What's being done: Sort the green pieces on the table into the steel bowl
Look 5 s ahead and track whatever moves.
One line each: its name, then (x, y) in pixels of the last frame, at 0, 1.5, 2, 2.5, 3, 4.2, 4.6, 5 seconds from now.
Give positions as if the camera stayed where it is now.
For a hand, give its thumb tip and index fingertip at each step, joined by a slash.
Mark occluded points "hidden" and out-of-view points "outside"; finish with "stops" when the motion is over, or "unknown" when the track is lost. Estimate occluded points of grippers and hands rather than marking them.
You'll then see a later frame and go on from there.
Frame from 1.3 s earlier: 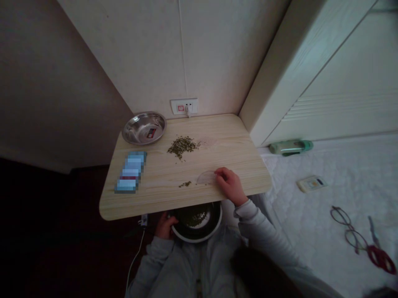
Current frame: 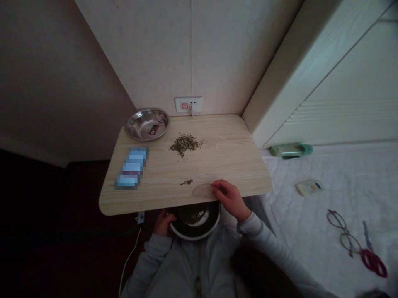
clear plastic protractor: (203, 190) (202, 176) (200, 181) (198, 177) (198, 180) (198, 186) stops
right hand: (216, 191)/(212, 188) (213, 178)/(211, 175) (212, 181)/(209, 179) (208, 178)/(205, 175) (208, 179)/(206, 178) (208, 184)/(205, 183) stops

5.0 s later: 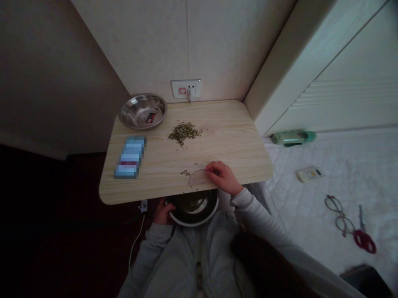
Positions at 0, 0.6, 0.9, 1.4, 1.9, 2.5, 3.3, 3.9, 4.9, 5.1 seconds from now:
clear plastic protractor: (199, 177) (198, 185) (193, 182) (191, 185) (192, 169) (189, 170) (182, 172) (180, 177) (176, 186) (176, 190)
steel bowl of green beans: (193, 205) (193, 206) (192, 206) (192, 205) (191, 206) (193, 205) (188, 206) (186, 206) stops
small bunch of green beans: (185, 174) (186, 173) (186, 173) (186, 173) (186, 173) (185, 177) (182, 179) (180, 182) (179, 191) (181, 186)
left hand: (175, 205)/(173, 197) (175, 207)/(174, 197) (174, 206)/(172, 199) (174, 206)/(171, 199) (174, 207)/(173, 196) (174, 206)/(173, 195) (171, 208)/(169, 198) (169, 208)/(167, 200) stops
right hand: (209, 173)/(206, 173) (208, 182)/(206, 182) (203, 179)/(201, 177) (200, 182)/(197, 181) (204, 170)/(201, 167) (200, 169)/(197, 167) (192, 172)/(190, 169) (190, 176)/(187, 174) (186, 185)/(183, 182) (187, 188)/(183, 185)

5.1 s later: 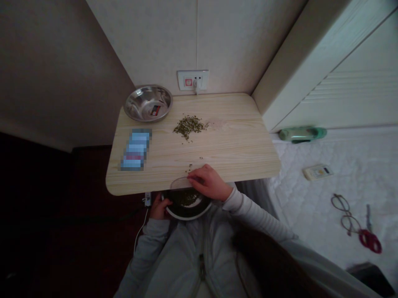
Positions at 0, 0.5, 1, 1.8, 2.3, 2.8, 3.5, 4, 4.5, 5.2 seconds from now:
clear plastic protractor: (181, 183) (200, 160) (194, 168) (193, 173) (194, 174) (194, 177) (207, 158) (204, 159) (199, 167) (194, 174)
small bunch of green beans: (186, 180) (190, 169) (190, 174) (191, 178) (190, 179) (190, 181) hidden hidden hidden hidden
right hand: (192, 182)/(188, 178) (211, 161)/(207, 158) (205, 168)/(202, 165) (205, 172)/(202, 170) (205, 172)/(202, 171) (204, 175)/(201, 173) (219, 161)/(216, 158) (215, 160)/(213, 158) (210, 167)/(207, 166) (205, 174)/(202, 171)

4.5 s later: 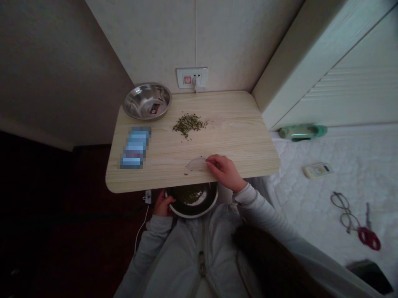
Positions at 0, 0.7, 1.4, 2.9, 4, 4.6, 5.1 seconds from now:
clear plastic protractor: (198, 165) (193, 172) (195, 173) (195, 170) (191, 175) (192, 175) (190, 179)
right hand: (209, 165)/(206, 164) (204, 171)/(201, 169) (207, 172)/(203, 170) (207, 170)/(204, 169) (203, 175)/(201, 173) (203, 175)/(200, 173) (202, 178)/(199, 176)

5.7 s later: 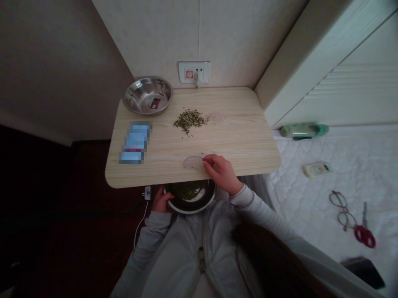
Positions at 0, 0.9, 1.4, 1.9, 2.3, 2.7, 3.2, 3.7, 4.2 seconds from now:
clear plastic protractor: (194, 162) (193, 169) (192, 175) (200, 168) (189, 165) (190, 157) (202, 161) (200, 165) (194, 175)
right hand: (205, 164)/(202, 162) (204, 170)/(202, 168) (203, 175)/(200, 173) (212, 169)/(209, 168) (200, 165)/(198, 163) (202, 158)/(200, 156) (213, 161)/(211, 160) (212, 164)/(209, 163) (205, 173)/(202, 172)

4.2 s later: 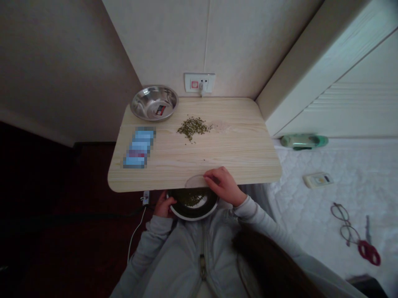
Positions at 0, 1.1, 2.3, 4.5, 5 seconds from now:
clear plastic protractor: (196, 182) (212, 165) (211, 172) (217, 149) (223, 129)
right hand: (207, 180)/(204, 179) (223, 165)/(220, 164) (222, 171)/(219, 171) (225, 151)/(226, 152) (233, 129)/(233, 129)

